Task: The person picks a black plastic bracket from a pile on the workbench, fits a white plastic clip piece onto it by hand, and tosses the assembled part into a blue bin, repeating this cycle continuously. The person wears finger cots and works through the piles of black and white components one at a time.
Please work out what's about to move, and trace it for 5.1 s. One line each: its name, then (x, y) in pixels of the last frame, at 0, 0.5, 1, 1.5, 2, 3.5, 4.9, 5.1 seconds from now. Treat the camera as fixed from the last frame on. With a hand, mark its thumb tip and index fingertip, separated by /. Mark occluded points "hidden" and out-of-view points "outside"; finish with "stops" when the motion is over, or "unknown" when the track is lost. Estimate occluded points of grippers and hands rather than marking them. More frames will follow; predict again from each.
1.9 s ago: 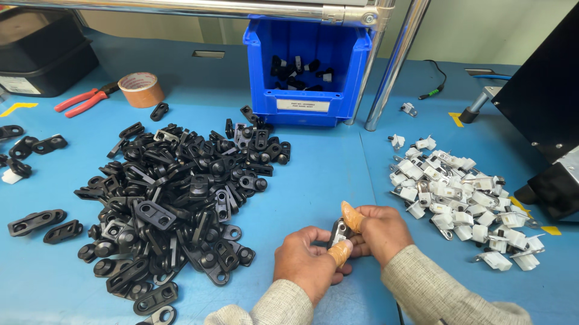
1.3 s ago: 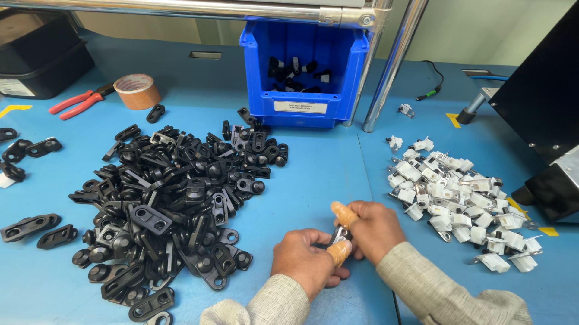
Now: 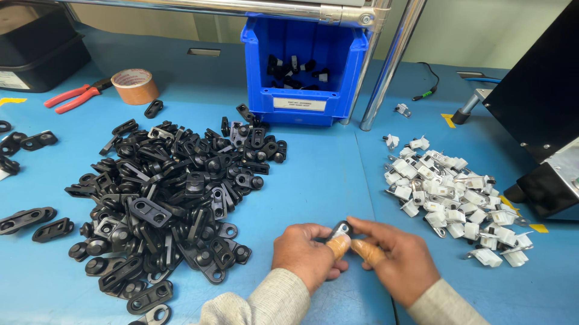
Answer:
black bracket with white clip: (340, 233) (331, 231) (308, 62) hidden hidden hidden hidden hidden
black plastic bracket: hidden hidden hidden hidden (256, 138) (304, 221) (337, 246) (333, 246)
white plastic clip: (487, 257) (487, 257) (487, 257) (487, 257) (475, 259) (349, 239) (348, 236) (343, 238)
left hand: (344, 240)/(332, 235) (328, 246)/(325, 231) (298, 253)/(290, 236) (257, 158)/(247, 142) (257, 146)/(246, 140) (302, 221)/(297, 213) (322, 243)/(325, 251) (318, 238)/(326, 246)
right hand: (357, 246)/(352, 214) (351, 232)/(342, 223) (338, 145)/(338, 137) (477, 269)/(503, 245) (471, 268)/(482, 257) (345, 242)/(346, 218) (355, 252)/(353, 225) (355, 254)/(346, 232)

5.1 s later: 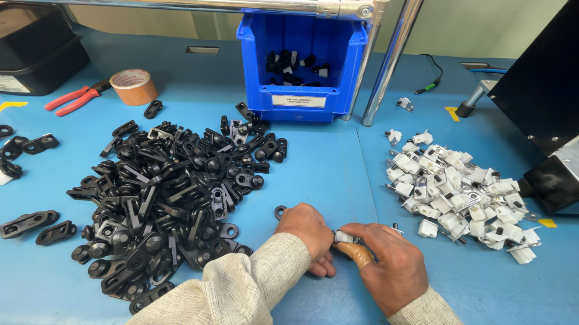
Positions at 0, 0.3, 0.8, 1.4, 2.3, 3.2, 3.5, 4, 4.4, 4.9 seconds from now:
black plastic bracket: (335, 244) (341, 249) (344, 246) (343, 247) (339, 239) (340, 244) (338, 233) (337, 230) (333, 230) (350, 222)
white plastic clip: (344, 237) (342, 235) (342, 229) (343, 227) (344, 230) (341, 240) (337, 233) (338, 230) (331, 227) (352, 220)
left hand: (319, 236)/(328, 243) (326, 227)/(328, 237) (341, 245)/(326, 252) (335, 235)/(329, 243) (342, 250)/(336, 227) (349, 256)/(344, 232) (345, 248)/(338, 225) (343, 242)/(337, 221) (338, 243)/(331, 221) (343, 224)/(339, 219)
right hand: (357, 251)/(348, 229) (358, 246)/(340, 222) (346, 234)/(340, 219) (357, 234)/(344, 214) (356, 233)/(356, 221) (354, 240)/(355, 243) (359, 248)/(348, 230) (360, 243)/(351, 233) (349, 240)/(347, 237) (380, 208)/(366, 213)

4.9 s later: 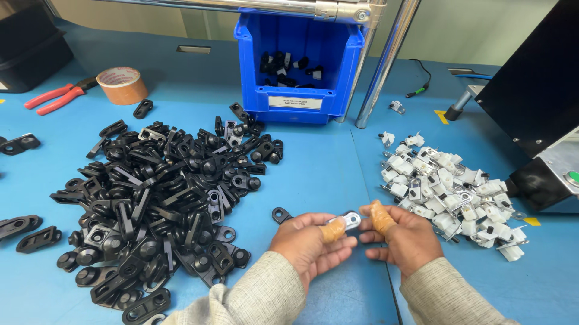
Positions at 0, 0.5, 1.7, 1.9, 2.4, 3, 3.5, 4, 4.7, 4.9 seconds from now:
black plastic bracket: (346, 223) (350, 218) (343, 227) (344, 239) (347, 242) (342, 237) (337, 230) (332, 227) (337, 229) (332, 233)
white plastic clip: (349, 221) (350, 215) (344, 225) (345, 242) (347, 245) (343, 240) (339, 233) stops
left hand: (340, 225)/(336, 220) (347, 221)/(343, 226) (343, 232)/(337, 230) (351, 249)/(340, 239) (349, 254)/(340, 240) (343, 249)/(335, 239) (342, 241)/(332, 239) (335, 234)/(327, 235) (344, 242)/(328, 231) (340, 246)/(324, 227)
right hand: (375, 209)/(362, 214) (364, 225)/(357, 222) (361, 224)/(351, 223) (358, 230)/(353, 223) (361, 222)/(357, 235) (361, 226)/(353, 227) (352, 216)/(350, 224) (354, 229)/(343, 222) (349, 236)/(340, 214) (354, 232)/(344, 220)

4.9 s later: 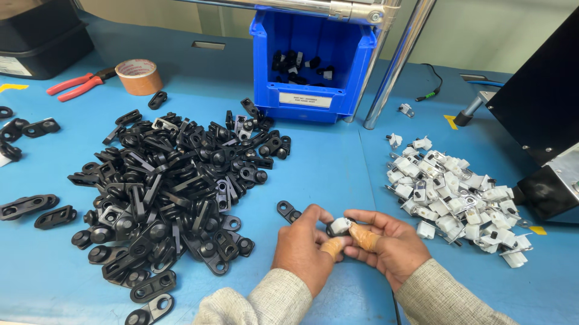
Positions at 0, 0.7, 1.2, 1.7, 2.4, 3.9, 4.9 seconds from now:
black plastic bracket: (336, 229) (328, 68) hidden hidden hidden hidden hidden
white plastic clip: (340, 226) (319, 79) hidden hidden hidden hidden hidden
black plastic bracket: (289, 212) (289, 212) (291, 213) (306, 197) (306, 223) (332, 239) (323, 234)
white plastic clip: hidden (395, 233) (395, 233) (407, 224) (363, 219) (349, 222) (333, 224)
left hand: (343, 242)/(328, 223) (295, 239)/(291, 231) (282, 213)/(289, 192) (305, 193)/(307, 183) (304, 219)/(305, 207) (328, 238)/(313, 243) (318, 227)/(319, 233)
right hand: (357, 230)/(348, 218) (355, 132)/(358, 111) (436, 235)/(430, 216) (391, 233)/(403, 210) (355, 223)/(361, 208) (347, 234)/(353, 213) (346, 238)/(337, 215)

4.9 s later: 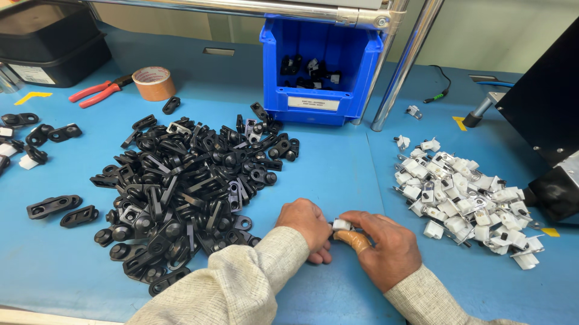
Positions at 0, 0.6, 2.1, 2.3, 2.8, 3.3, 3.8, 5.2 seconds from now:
black plastic bracket: (331, 235) (334, 224) (339, 230) (338, 229) (331, 221) (323, 219) (328, 224) (321, 220)
white plastic clip: (341, 225) (340, 218) (340, 211) (341, 212) (340, 215) (327, 218) (331, 226) (325, 220)
left hand: (326, 227)/(327, 234) (340, 232)/(321, 237) (330, 213)/(327, 227) (333, 226)/(329, 227) (338, 232)/(335, 215) (338, 232)/(325, 207) (340, 237)/(331, 217) (335, 228)/(328, 220)
right hand: (354, 238)/(346, 216) (341, 226)/(343, 214) (345, 221)/(337, 202) (344, 221)/(336, 201) (343, 221)/(339, 207) (345, 216)/(341, 212) (345, 219)/(337, 222) (346, 228)/(341, 231)

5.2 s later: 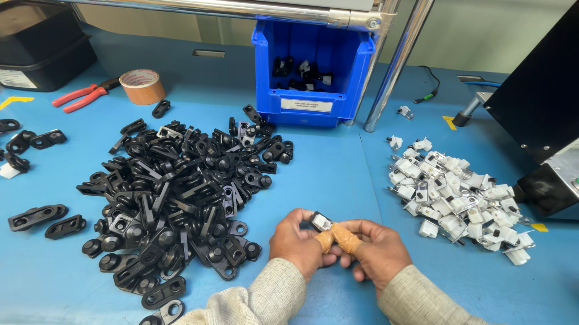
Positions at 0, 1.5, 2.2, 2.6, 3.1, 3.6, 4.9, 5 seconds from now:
black plastic bracket: (318, 222) (333, 225) (325, 230) (325, 224) (330, 224) (323, 223) hidden hidden
white plastic clip: (321, 222) (336, 224) (327, 231) (326, 223) (330, 222) (324, 222) hidden hidden
left hand: (331, 230)/(324, 222) (329, 230)/(328, 229) (328, 238)/(322, 237) (326, 232)/(323, 232) (323, 232)/(324, 233) (322, 231)/(323, 233) (271, 220)/(275, 203) (250, 203)/(255, 185)
right hand: (342, 230)/(338, 233) (355, 212)/(343, 218) (341, 227)/(335, 223) (348, 233)/(335, 224) (342, 247)/(339, 239) (330, 274)/(329, 242) (389, 214)/(396, 199) (423, 232)/(439, 213)

